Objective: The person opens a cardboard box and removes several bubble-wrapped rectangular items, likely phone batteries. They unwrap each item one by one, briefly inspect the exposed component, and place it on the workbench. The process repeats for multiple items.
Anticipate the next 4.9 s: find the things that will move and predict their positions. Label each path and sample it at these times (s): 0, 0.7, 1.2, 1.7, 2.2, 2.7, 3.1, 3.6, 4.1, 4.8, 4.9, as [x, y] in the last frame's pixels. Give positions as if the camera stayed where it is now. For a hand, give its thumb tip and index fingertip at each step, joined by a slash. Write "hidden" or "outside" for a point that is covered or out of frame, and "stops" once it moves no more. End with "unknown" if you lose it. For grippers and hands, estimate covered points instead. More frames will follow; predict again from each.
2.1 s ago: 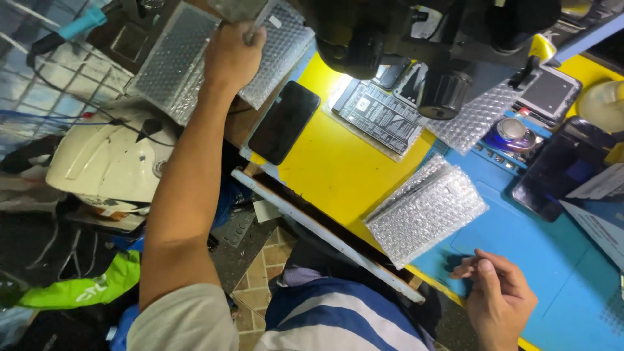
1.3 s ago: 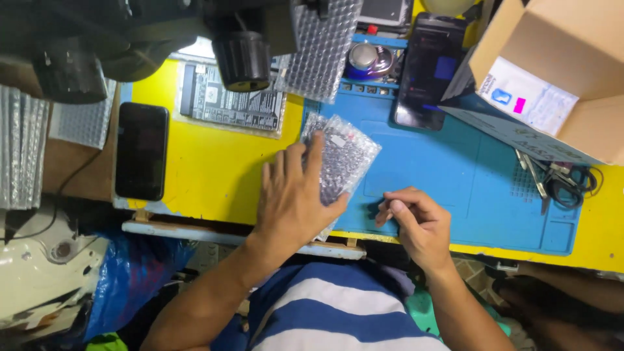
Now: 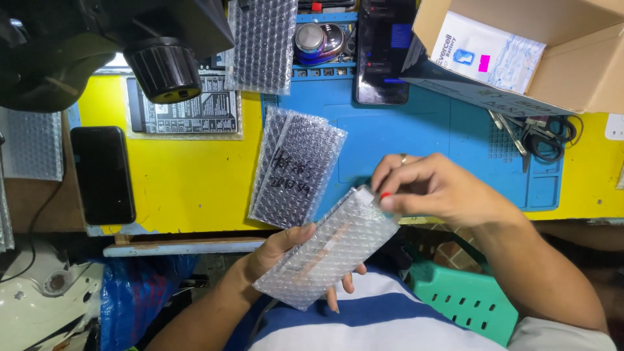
bubble-wrap sleeve with white label: [327, 250] [316, 280] [299, 275] [301, 274] [313, 261] [299, 258] [295, 262] [297, 263] [300, 264] [294, 279] [306, 267]
black phone screen with red tab: [331, 246] [378, 233] [358, 232] [362, 232] [364, 212] [390, 177] [404, 165] [392, 189] [328, 241] [302, 274] [314, 262]
left hand: [313, 226]/[364, 235] [333, 259]/[343, 240] [329, 255]/[331, 244] [327, 258]/[332, 242] [335, 239]/[340, 227] [298, 221]/[351, 245] [288, 227]/[347, 251] [294, 223]/[349, 255] [305, 220]/[353, 254] [310, 235]/[349, 260] [291, 248]/[333, 265]
right hand: [385, 205]/[383, 208] [431, 193]/[413, 166] [408, 201]/[391, 171] [408, 203]/[392, 169] [386, 207]/[373, 191] [420, 161]/[415, 186] [438, 148]/[425, 136] [421, 181]/[409, 170] [387, 212]/[377, 211] [351, 260]/[350, 253] [366, 239]/[364, 232]

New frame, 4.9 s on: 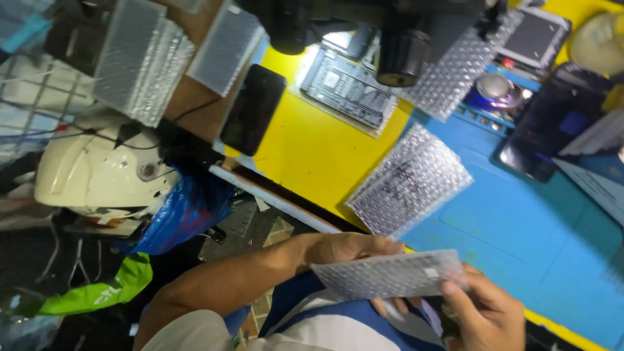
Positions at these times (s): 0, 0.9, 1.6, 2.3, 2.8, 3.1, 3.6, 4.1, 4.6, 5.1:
bubble-wrap sleeve with white label: [388, 275] outside [222, 66] stops
bubble-wrap sleeve with black handwriting: [413, 187] [413, 187] [420, 190] [415, 253] [414, 276] [401, 269] [414, 293] [426, 277] [419, 275] [438, 279]
black phone screen with red tab and gray back: hidden hidden hidden [425, 251] [424, 274] [476, 258] [489, 259] [486, 247] [475, 249] [502, 248]
left hand: [400, 250]/[420, 288] [217, 20]/[211, 19] [415, 221]/[405, 158] [418, 228]/[455, 275] [420, 258]/[455, 307] [405, 234]/[445, 304] [446, 274]/[460, 274] [458, 271]/[437, 259] [445, 273]/[415, 251] [475, 245]/[482, 253]
right hand: [444, 284]/[444, 276] [514, 245]/[509, 239] [496, 243]/[490, 236] [500, 245]/[491, 232] [488, 276]/[474, 266] [550, 244]/[538, 248] [573, 248]/[557, 214] [546, 255]/[537, 229] [536, 256]/[529, 240] [586, 258]/[561, 230]

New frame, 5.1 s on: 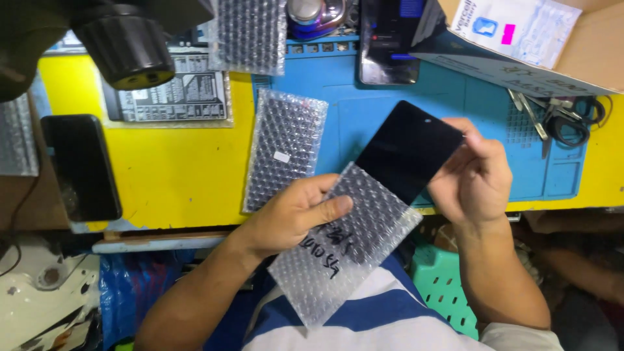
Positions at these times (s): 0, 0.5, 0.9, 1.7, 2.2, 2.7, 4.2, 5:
bubble-wrap sleeve with black handwriting: [344, 244] [343, 239] [344, 240] [340, 240] [350, 245] [334, 262] [4, 139] [4, 139]
black phone screen with red tab and gray back: [392, 175] [388, 181] [381, 184] [414, 179] [354, 237] [338, 257] hidden hidden
bubble-wrap sleeve with white label: [285, 152] [285, 152] [285, 152] [285, 152] [285, 152] [285, 152] [301, 148] [332, 236]
left hand: [356, 195]/[371, 196] [351, 201]/[390, 229] [323, 202]/[388, 221] [323, 202]/[389, 237] [334, 201]/[395, 224] [320, 247]/[362, 229] [310, 190]/[265, 120] [321, 213]/[373, 233]
right hand: [470, 140]/[441, 122] [435, 150]/[439, 119] [433, 156]/[440, 131] [478, 161]/[489, 136] [415, 197]/[409, 188] [393, 196]/[388, 176] [393, 172]/[386, 164] [389, 204]/[377, 195]

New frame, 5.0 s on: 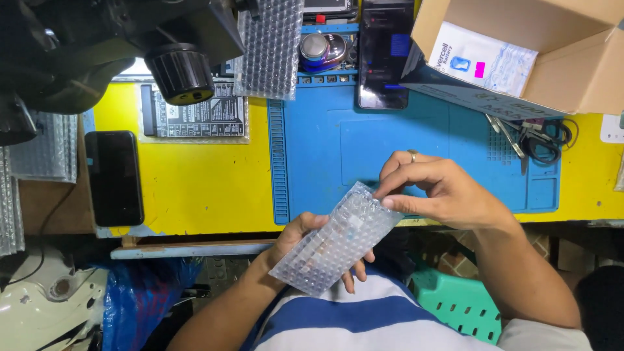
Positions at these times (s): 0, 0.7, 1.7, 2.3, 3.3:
bubble-wrap sleeve with white label: [335, 239] [330, 249] [307, 256] [327, 259] [324, 260]
black phone screen with labeled gray back: [338, 236] [371, 215] [354, 223] [380, 219] [379, 222]
left hand: [325, 219]/[373, 238] [309, 225]/[368, 228] [329, 238]/[329, 221] [347, 233]/[359, 212] [346, 235]/[356, 209]
right hand: [385, 205]/[375, 198] [413, 176]/[412, 181] [406, 201]/[396, 168] [415, 195]/[405, 176] [410, 195]/[404, 165]

